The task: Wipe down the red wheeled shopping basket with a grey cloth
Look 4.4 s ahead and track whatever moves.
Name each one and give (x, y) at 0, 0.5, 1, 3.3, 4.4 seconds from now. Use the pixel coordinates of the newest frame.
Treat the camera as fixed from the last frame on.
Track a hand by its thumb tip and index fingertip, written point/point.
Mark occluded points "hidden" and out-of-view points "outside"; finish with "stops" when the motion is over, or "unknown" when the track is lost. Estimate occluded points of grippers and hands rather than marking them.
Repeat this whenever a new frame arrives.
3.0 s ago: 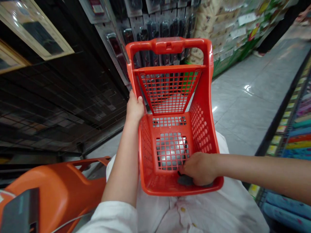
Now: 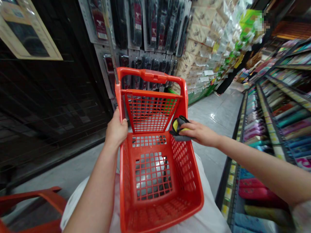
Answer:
grey and yellow cloth: (179, 129) (179, 114) (182, 178) hidden (176, 112)
left hand: (127, 121)/(124, 106) (125, 120)/(121, 104) (127, 122)/(124, 105) (123, 124)/(117, 109) (125, 123)/(119, 107)
right hand: (186, 135)/(179, 136) (184, 122)/(177, 119) (191, 200)/(193, 202) unknown

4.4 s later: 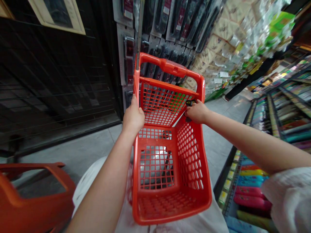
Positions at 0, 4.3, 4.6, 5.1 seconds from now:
grey and yellow cloth: (190, 109) (176, 161) (179, 159) (180, 125)
right hand: (188, 121)/(189, 119) (186, 172)/(180, 173) (185, 167)/(181, 167) (182, 132)/(182, 130)

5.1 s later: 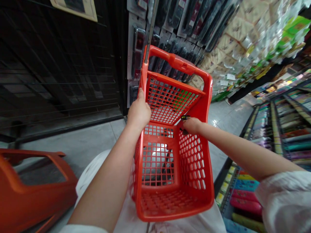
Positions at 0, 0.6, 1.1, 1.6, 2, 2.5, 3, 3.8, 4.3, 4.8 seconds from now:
grey and yellow cloth: (184, 124) (188, 157) (203, 93) (201, 141) (195, 176) (189, 143) (179, 147) (170, 129) (157, 126) hidden
right hand: (185, 130)/(186, 130) (192, 166)/(189, 169) (208, 100)/(199, 97) (207, 150)/(196, 147) (202, 195)/(195, 196) (191, 148)/(189, 150) (184, 155)/(184, 158) (169, 131)/(168, 130) (159, 130)/(155, 126) unknown

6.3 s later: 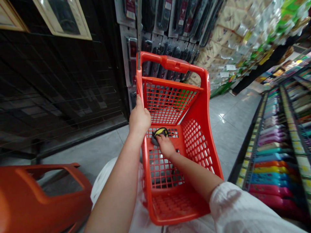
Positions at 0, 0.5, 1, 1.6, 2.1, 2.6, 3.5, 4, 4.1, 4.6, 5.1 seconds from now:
red wheeled shopping basket: (176, 137) (176, 134) (178, 133) (176, 133) (176, 132) (179, 131) (185, 125) (187, 124) (187, 124) (182, 119) (185, 122)
grey and yellow cloth: (160, 135) hidden hidden (184, 186) (166, 139) (171, 142) (175, 172) (170, 166) (181, 168) (168, 162) (165, 164)
left hand: (145, 111)/(139, 94) (146, 110)/(141, 94) (147, 111)/(142, 94) (145, 111)/(141, 94) (145, 110)/(141, 94) (149, 109)/(144, 94) (167, 94)/(164, 85) (158, 119)/(155, 109) (158, 118)/(155, 107) (152, 116)/(151, 103) (157, 116)/(155, 105)

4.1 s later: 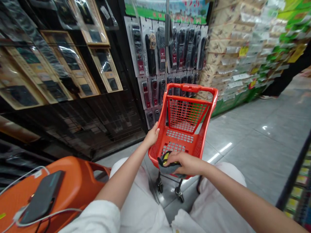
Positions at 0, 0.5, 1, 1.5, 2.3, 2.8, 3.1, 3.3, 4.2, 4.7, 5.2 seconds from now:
red wheeled shopping basket: (184, 133) (180, 130) (182, 132) (185, 128) (184, 128) (182, 128) (184, 126) (182, 123) (175, 126) (171, 128) (168, 129)
grey and yellow cloth: (168, 162) (161, 159) (158, 159) (162, 154) (186, 148) (184, 143) (190, 133) (187, 133) (176, 131) (182, 129) (190, 127)
left hand: (159, 129)/(158, 122) (156, 128)/(156, 119) (159, 128)/(159, 120) (155, 132)/(154, 130) (153, 128)/(153, 129) (150, 125)/(150, 126) (155, 127)/(157, 125) (176, 144)/(172, 147) (150, 144)/(147, 147) (172, 140)/(167, 144) (167, 140)/(162, 146)
right hand: (169, 174)/(162, 167) (166, 168)/(158, 168) (164, 167)/(155, 168) (166, 163)/(160, 165) (191, 153)/(189, 158) (190, 148)/(185, 151) (194, 140)/(190, 141) (195, 139)/(188, 140) (179, 135)/(173, 134) (185, 131)/(181, 132) (193, 132)/(184, 127)

